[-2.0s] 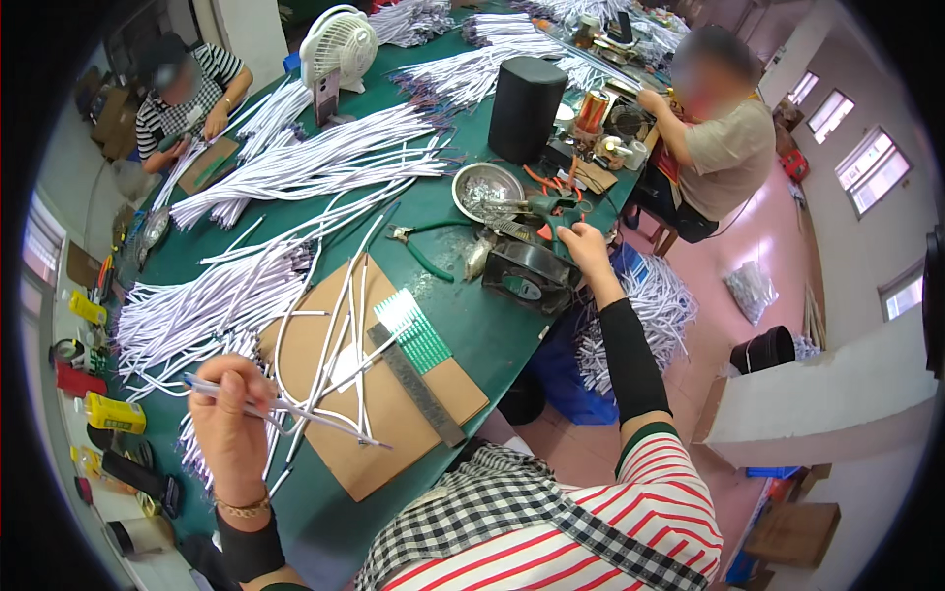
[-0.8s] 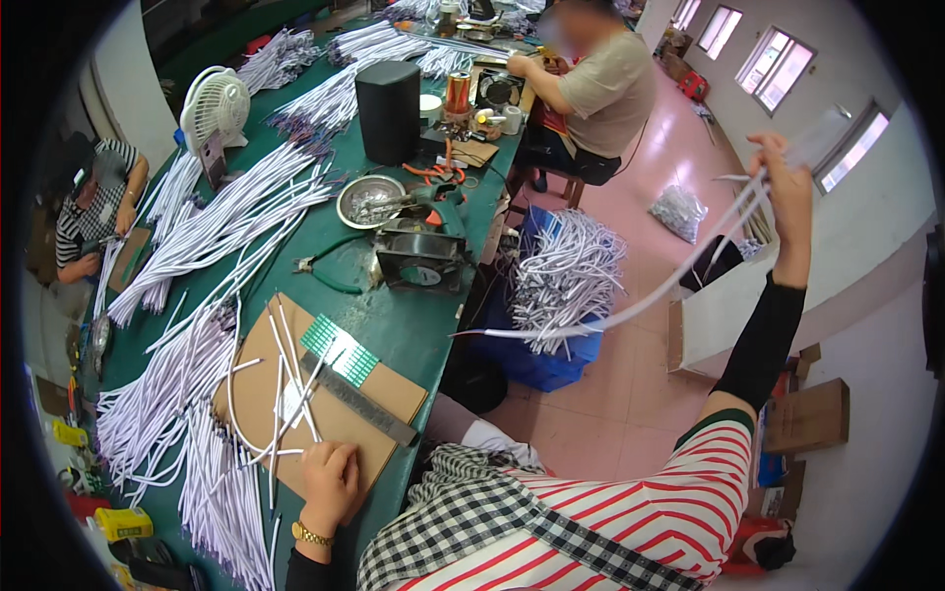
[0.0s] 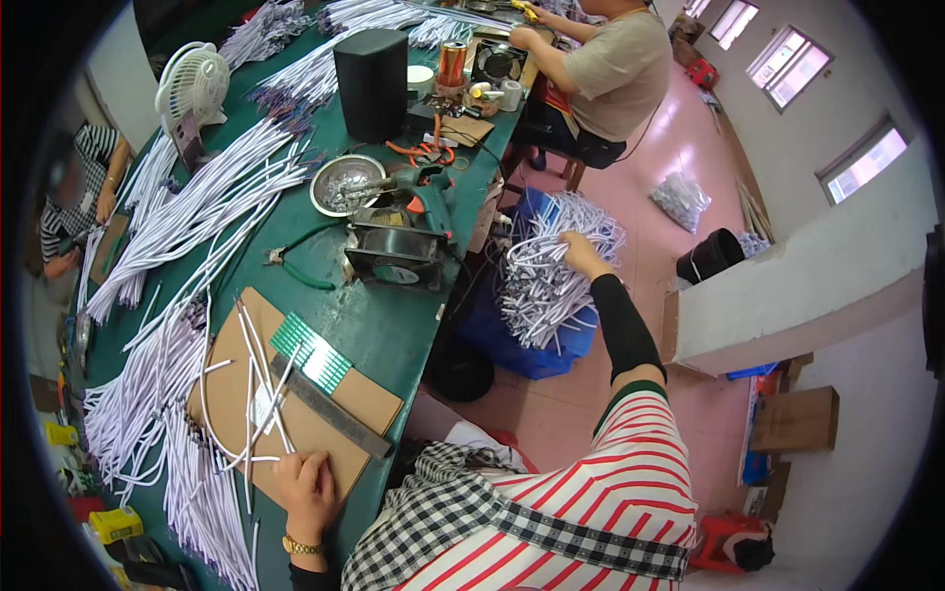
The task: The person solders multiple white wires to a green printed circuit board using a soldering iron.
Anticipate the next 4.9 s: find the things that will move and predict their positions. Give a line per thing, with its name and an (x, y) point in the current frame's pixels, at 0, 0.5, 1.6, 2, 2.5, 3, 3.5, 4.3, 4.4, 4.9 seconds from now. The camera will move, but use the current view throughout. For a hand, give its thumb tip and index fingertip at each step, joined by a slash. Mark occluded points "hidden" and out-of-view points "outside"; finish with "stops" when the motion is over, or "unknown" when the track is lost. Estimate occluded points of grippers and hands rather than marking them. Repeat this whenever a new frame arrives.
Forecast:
joined white cable assembly: (554, 251) (532, 262) hidden hidden hidden hidden hidden hidden hidden hidden
joined white cable assembly: (288, 451) (293, 465) (300, 512) (301, 510) (317, 491) (301, 519) (225, 501) (254, 467) (288, 449) (337, 427)
left hand: (322, 468)/(323, 458) (298, 471)/(279, 459) (312, 502)/(295, 485) (320, 506)/(311, 497) (318, 485)/(320, 478) (315, 505)/(319, 493) (236, 500)/(254, 490) (257, 459)/(268, 456) (289, 439)/(302, 439) (338, 411)/(336, 418)
right hand: (568, 250)/(557, 241) (559, 267)/(544, 253) (318, 478)/(302, 487) (339, 485)/(310, 497) (356, 449)/(333, 452) (320, 481)/(306, 489) (251, 455)/(225, 461) (329, 417)/(306, 423) (378, 412)/(352, 418) (416, 406)/(398, 402)

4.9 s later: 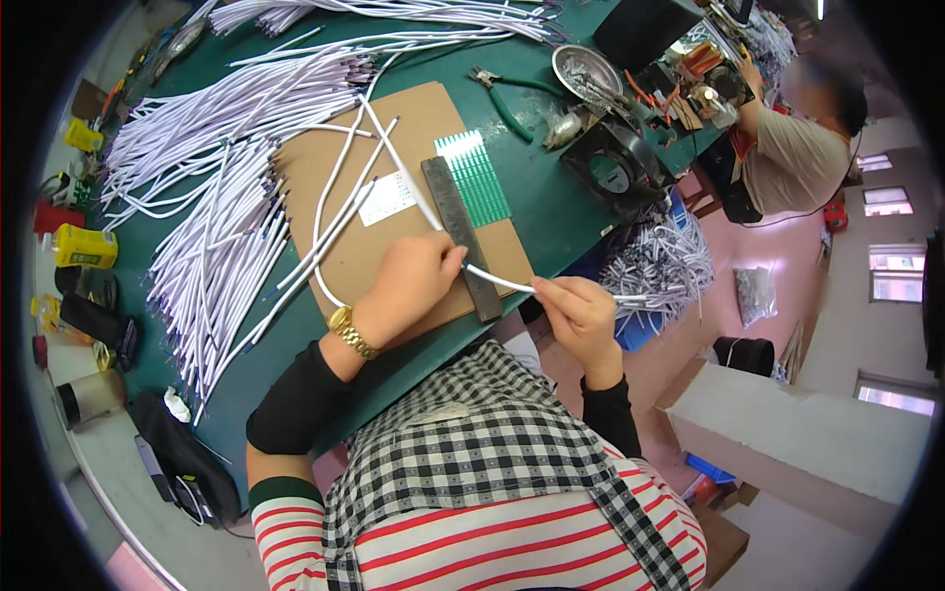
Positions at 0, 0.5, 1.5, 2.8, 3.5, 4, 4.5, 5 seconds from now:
joined white cable assembly: (464, 266) (477, 252) (475, 251) (463, 260) (470, 271) (463, 269) (470, 288) (466, 297)
left hand: (460, 252)/(448, 257) (460, 236)/(466, 217) (465, 252)/(467, 243) (451, 251)/(447, 266) (449, 259)/(460, 262) (448, 264)/(448, 268) (457, 289)/(453, 287) (459, 291)/(446, 301)
right hand: (545, 296)/(537, 281) (536, 296)/(535, 276) (482, 262)/(487, 251) (467, 274)/(475, 259) (486, 287)/(472, 266) (472, 285)/(474, 263) (478, 295)/(472, 281) (480, 293)/(472, 292)

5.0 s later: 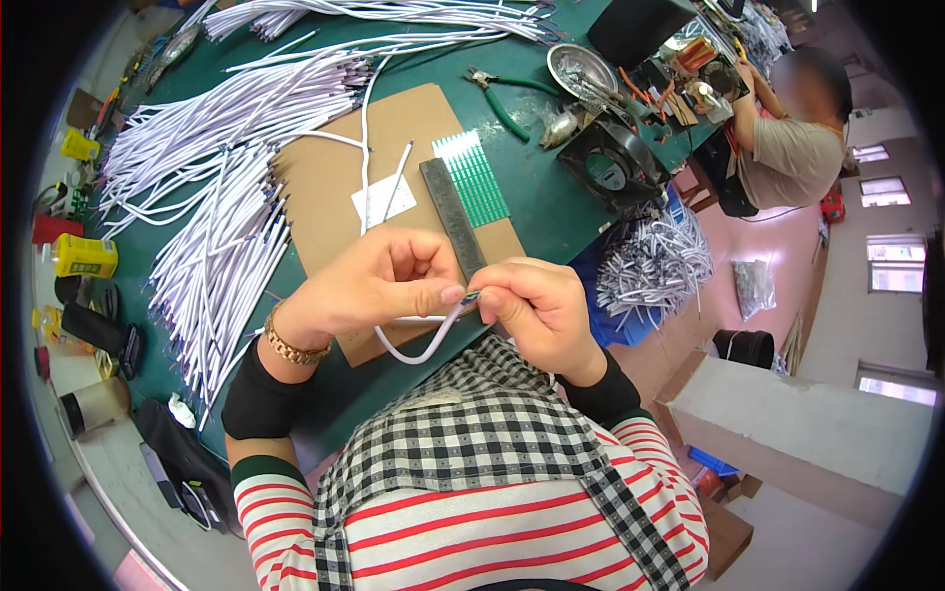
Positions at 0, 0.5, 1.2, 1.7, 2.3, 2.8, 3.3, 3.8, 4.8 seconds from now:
joined white cable assembly: (468, 297) (452, 295) (435, 288) (426, 285) (413, 262) stops
left hand: (461, 292)/(448, 302) (444, 301)/(426, 304) (418, 291)/(415, 284) (409, 290)/(413, 278) (404, 266)/(401, 256) (400, 264)/(397, 262) (400, 262)/(397, 259) stops
right hand: (482, 293)/(474, 292) (471, 290)/(462, 284) (454, 292)/(444, 279) (443, 292)/(435, 275) (431, 255)/(426, 253) (426, 262)/(425, 254) (432, 256)/(421, 252) (439, 254)/(423, 251) (707, 165)/(713, 164)

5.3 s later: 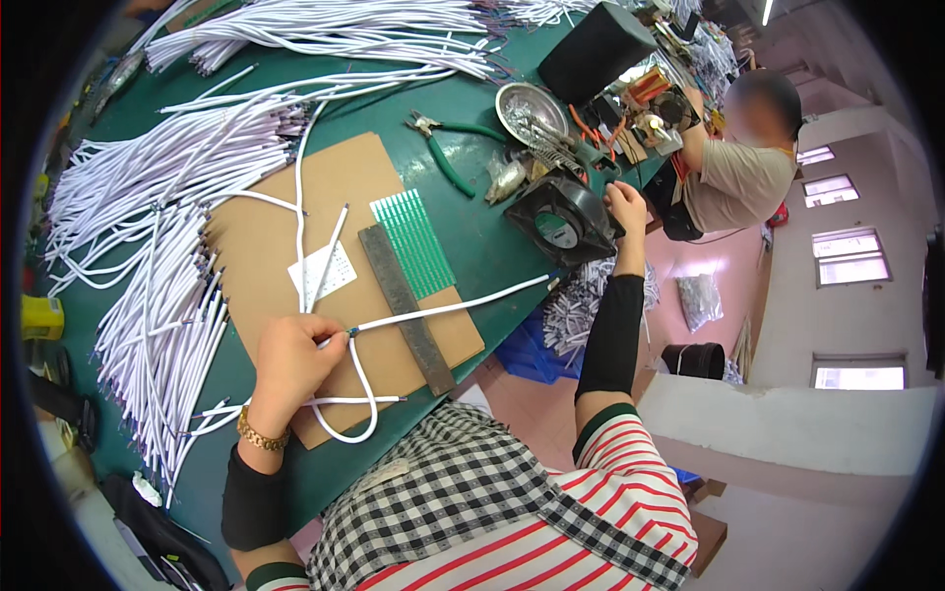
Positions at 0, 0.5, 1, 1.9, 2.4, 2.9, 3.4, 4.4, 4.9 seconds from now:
green soldering gun: (576, 158) (592, 165) (652, 329) (464, 390) (460, 390) stops
right hand: (605, 183)/(612, 183) (588, 186)/(607, 193) (648, 314)/(682, 274) (455, 430)/(455, 423) (453, 430)/(452, 421) (453, 427)/(451, 417) (459, 422)/(457, 411) (454, 425)/(452, 416) (451, 424)/(447, 413)

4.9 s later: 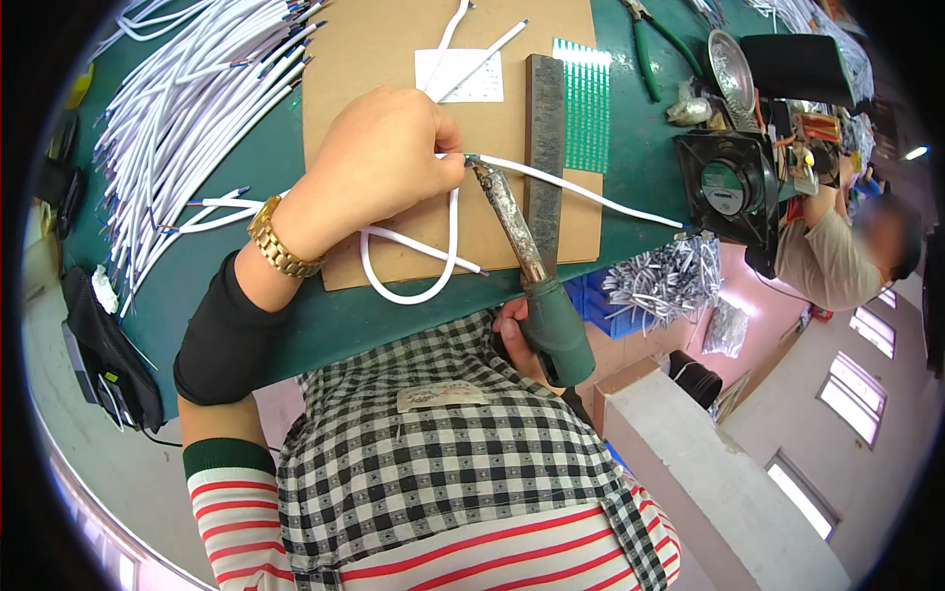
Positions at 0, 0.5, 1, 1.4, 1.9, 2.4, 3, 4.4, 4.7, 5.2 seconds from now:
green soldering gun: (546, 303) (604, 316) (786, 346) (819, 267) (759, 143) stops
joined white cable assembly: (470, 160) (467, 160) (467, 160) (439, 158) (440, 235) (513, 303) (525, 337) (528, 338) (536, 348) (537, 341)
left hand: (445, 155)/(440, 151) (443, 162)/(440, 157) (449, 158)/(444, 151) (430, 163)/(427, 167) (420, 249)/(423, 220) (471, 317)/(493, 289) (480, 350)/(497, 342) (489, 357)/(480, 352) (485, 377)/(489, 368) (473, 374)/(518, 354)
right hand: (501, 324)/(504, 310) (536, 337)/(565, 292) (730, 330)/(753, 306) (792, 270)/(789, 246) (769, 182)/(752, 159) (743, 174)/(746, 192) (567, 343)/(590, 292) (528, 350)/(534, 327) (526, 350)/(542, 339) (535, 342)/(552, 335)

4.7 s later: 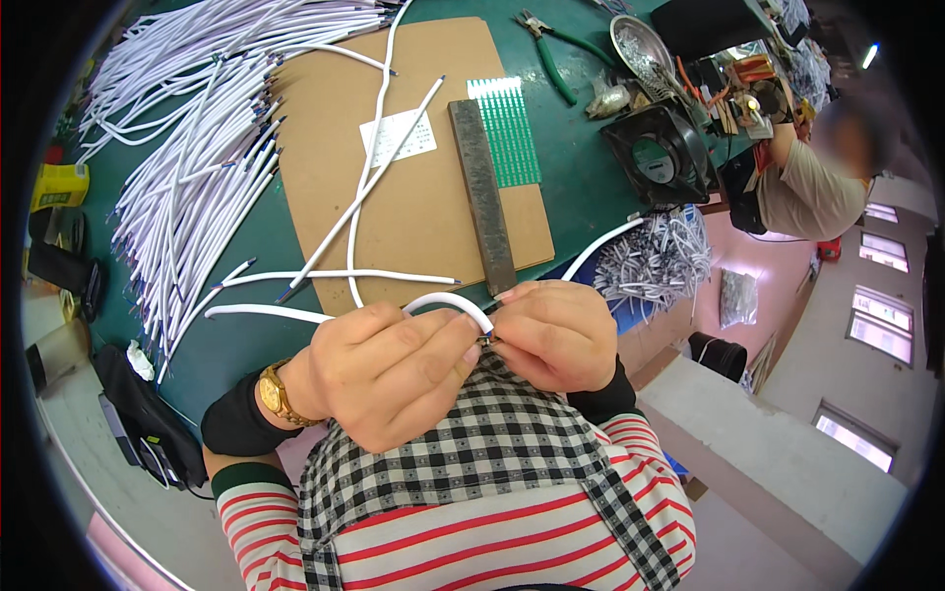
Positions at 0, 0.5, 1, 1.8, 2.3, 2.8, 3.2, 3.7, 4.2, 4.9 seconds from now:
joined white cable assembly: (487, 332) (487, 326) (672, 379) (782, 470) (789, 432) (794, 455) (848, 386) (676, 241) hidden hidden
pair of short white wires: (329, 259) (329, 259) (329, 259) (493, 270) (479, 282) (153, 128) (124, 173) hidden hidden hidden
dark flat metal bar: (483, 197) (483, 197) (483, 197) (483, 197) (483, 197) (483, 197) (483, 197) (483, 197) (480, 195) (397, 188)
green circuit board panel: (505, 131) (505, 131) (505, 131) (505, 131) (505, 131) (505, 131) (505, 131) (505, 131) (505, 131) (522, 120)
left hand: (450, 361)/(449, 352) (441, 362)/(466, 335) (341, 285)/(350, 264) (497, 260)/(500, 248) (474, 313)/(481, 299) (149, 159)/(153, 147) (110, 205)/(104, 196) (163, 213)/(137, 185) (472, 260)/(515, 228) (380, 253)/(404, 202)
right hand: (488, 339)/(489, 323) (494, 331)/(498, 319) (633, 384)/(643, 360) (774, 501)/(779, 482) (803, 454)/(796, 441) (826, 487)/(826, 485) (871, 380)/(871, 380) (695, 236)/(691, 233) (616, 220)/(628, 204) (537, 133)/(541, 107)

